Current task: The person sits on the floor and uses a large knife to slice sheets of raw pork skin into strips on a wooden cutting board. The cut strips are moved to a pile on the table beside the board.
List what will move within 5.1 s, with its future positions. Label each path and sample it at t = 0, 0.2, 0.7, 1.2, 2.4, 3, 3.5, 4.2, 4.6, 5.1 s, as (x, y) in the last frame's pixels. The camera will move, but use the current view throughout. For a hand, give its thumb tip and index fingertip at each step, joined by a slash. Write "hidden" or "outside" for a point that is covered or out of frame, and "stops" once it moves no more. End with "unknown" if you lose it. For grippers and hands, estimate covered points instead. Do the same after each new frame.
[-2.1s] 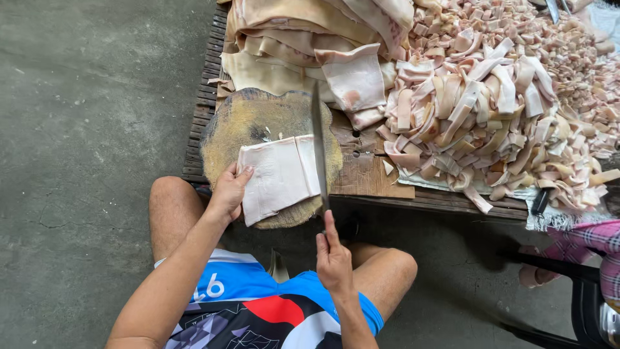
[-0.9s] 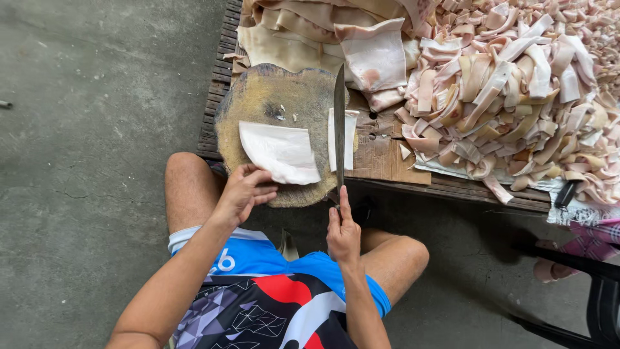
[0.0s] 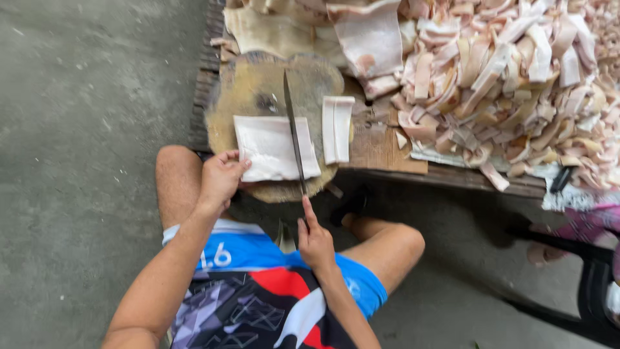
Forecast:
large knife: (295, 145) (310, 146) (341, 105) (315, 143) (320, 147) (361, 115) (308, 126) (321, 146) (409, 185) (426, 182)
white square pork skin sheet: (272, 148) (264, 151) (278, 146) (287, 145) (271, 160) (269, 157) (264, 158) (275, 146) (316, 157) (321, 149)
left hand: (248, 159)/(246, 151) (248, 158)/(246, 149) (260, 161)/(259, 159) (272, 154)/(266, 136) (251, 150)/(254, 140) (247, 144)/(245, 137) (245, 142)/(244, 132) (272, 144)/(266, 121) (367, 150)/(370, 140) (271, 162)/(346, 162)
right hand: (301, 223)/(309, 196) (318, 218)/(328, 192) (339, 226)/(358, 198) (320, 227)/(330, 202) (323, 223)/(332, 198) (334, 253)/(355, 236) (322, 227)/(330, 198) (319, 218)/(322, 193) (393, 233)/(391, 223) (407, 228)/(408, 217)

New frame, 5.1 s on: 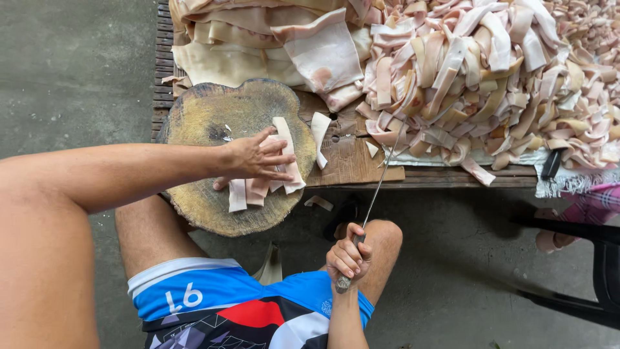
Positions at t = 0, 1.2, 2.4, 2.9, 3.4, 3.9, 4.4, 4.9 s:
large knife: (376, 194) (385, 179) (384, 181) (364, 175) (250, 175) (420, 150) (258, 173) (224, 161)
white square pork skin sheet: (260, 176) (312, 161) (495, 17) stops
pork skin sheet with red spot: (320, 52) (320, 52) (332, 68) (269, 133) (216, 175) (204, 184) (206, 178) (204, 184)
left hand: (212, 198)/(295, 183) (298, 160)/(308, 153) (313, 62)/(316, 52) (238, 130)/(244, 118) (203, 189)/(210, 191) (194, 195)/(193, 188) (191, 191)/(194, 183) (191, 196)/(198, 197)
right hand: (363, 245)/(361, 234) (353, 243)/(350, 246) (343, 233)/(341, 229) (339, 238)/(330, 226) (264, 262)/(277, 228) (281, 276)/(291, 258) (273, 240)/(280, 212) (247, 245)/(251, 216)

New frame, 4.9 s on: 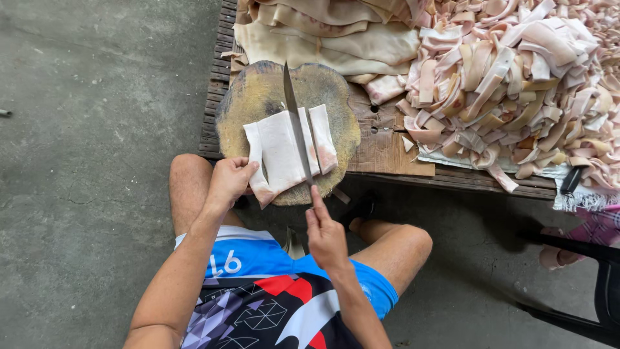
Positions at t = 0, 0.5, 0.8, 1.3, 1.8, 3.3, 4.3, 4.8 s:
large knife: (299, 136) (300, 145) (304, 126) (300, 111) (288, 151) (395, 160) (277, 158) (347, 170)
pork skin sheet with red spot: (286, 152) (287, 150) (287, 146) (289, 150) (284, 151) (316, 143) (300, 149) (299, 147)
left hand: (255, 165)/(259, 167) (257, 162)/(259, 164) (259, 165)/(261, 167) (259, 162)/(262, 165) (255, 167)/(256, 170) (311, 147)/(301, 148) (247, 155)/(252, 162) (288, 163)/(277, 150)
right hand: (308, 215)/(315, 189) (302, 218)/(310, 191) (313, 216)/(321, 188) (317, 230)/(329, 198) (302, 223)/(310, 197) (376, 215)/(394, 194) (293, 231)/(300, 201) (346, 248)/(358, 218)

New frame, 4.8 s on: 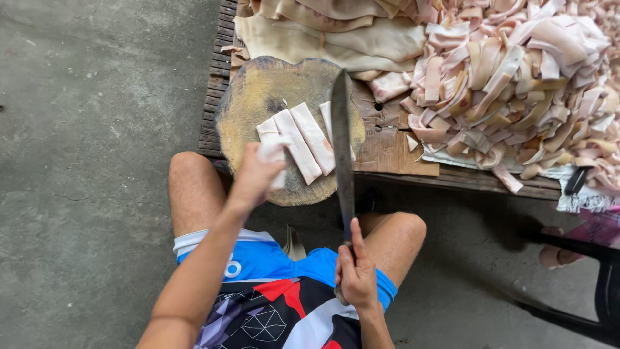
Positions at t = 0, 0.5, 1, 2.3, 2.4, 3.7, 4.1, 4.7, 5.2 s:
large knife: (344, 170) (288, 153) (377, 167) (379, 184) (374, 187) hidden (375, 190) (432, 190) (391, 167)
pork skin sheet with red spot: (295, 145) (295, 151) (317, 146) (397, 124) (526, 102) (582, 51) stops
long pork skin sheet: hidden hidden hidden outside outside outside outside outside (317, 151)
left hand: (284, 163)/(273, 149) (264, 180)/(261, 168) (315, 163)/(312, 147) (390, 139)/(397, 103) (513, 116)/(506, 70) outside outside outside (221, 156)/(234, 141)
right hand: (342, 249)/(355, 219) (304, 238)/(312, 210) (363, 236)/(381, 212) (366, 221)/(375, 208) (361, 222)/(356, 209) unknown

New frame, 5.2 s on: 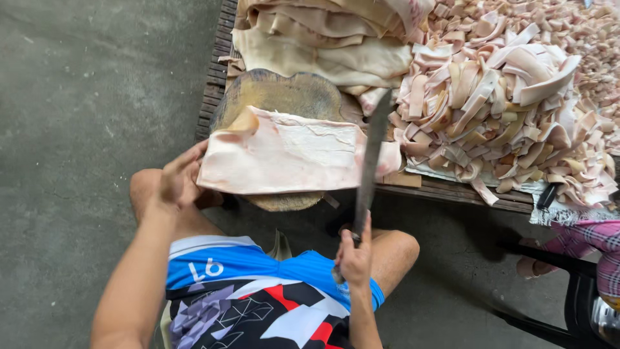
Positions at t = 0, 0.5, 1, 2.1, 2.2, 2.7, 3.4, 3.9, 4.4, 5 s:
large knife: (369, 174) (323, 155) (542, 157) (316, 154) (318, 145) (355, 121) (316, 149) (315, 148) (303, 144) (297, 142)
long pork skin sheet: (295, 155) (304, 154) (300, 154) (263, 157) (261, 155) (266, 163) (256, 146) (269, 148) (268, 157) (258, 148)
left hand: (203, 156)/(218, 142) (240, 140)/(236, 145) (227, 148)/(231, 147) (216, 142)/(217, 130) (219, 139)/(220, 130) (219, 143)/(225, 131) (221, 124)/(225, 118) (228, 137)/(229, 125) (237, 141)/(240, 130) (229, 138)/(230, 127)
right hand: (345, 234)/(365, 212) (314, 209)/(331, 186) (415, 257)/(470, 248) (314, 218)/(325, 196) (315, 219)/(325, 196) (338, 235)/(361, 207) (330, 209)/(335, 185) (321, 205)/(328, 180) (308, 207)/(315, 182) (306, 211)/(310, 189)

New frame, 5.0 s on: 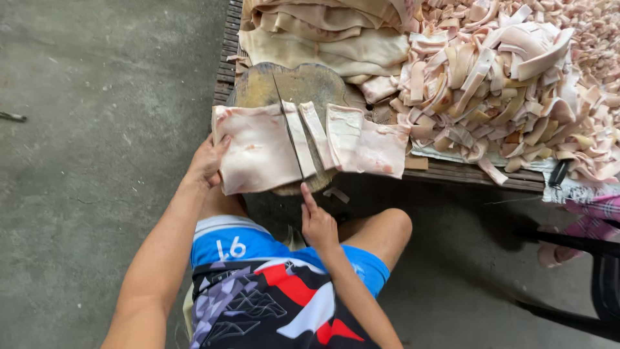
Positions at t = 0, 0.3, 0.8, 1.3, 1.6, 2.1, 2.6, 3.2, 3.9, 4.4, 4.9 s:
large knife: (293, 141) (303, 164) (333, 105) (296, 119) (282, 142) (280, 140) (287, 162) (332, 123) (320, 112) (308, 150) (284, 142)
long pork skin sheet: (257, 148) (248, 151) (261, 153) (263, 152) (259, 159) (255, 151) (246, 164) (272, 156) (275, 163) (272, 164) (267, 164)
left hand: (231, 144)/(232, 135) (223, 134)/(226, 126) (234, 139)/(238, 131) (235, 142)/(236, 134) (234, 140)/(237, 132) (236, 141)/(235, 132) (225, 159)/(223, 143) (270, 132)/(264, 131) (243, 156)/(237, 146) (238, 153)/(235, 142) (241, 149)/(239, 140)
right hand: (305, 206)/(308, 184) (321, 219)/(323, 195) (332, 214)/(345, 187) (309, 208)/(316, 182) (296, 204)/(301, 178) (292, 213)/(295, 188) (295, 231)/(300, 205) (339, 183)/(346, 161) (335, 206)/(344, 177) (321, 213)/(327, 189) (302, 210)/(307, 183)

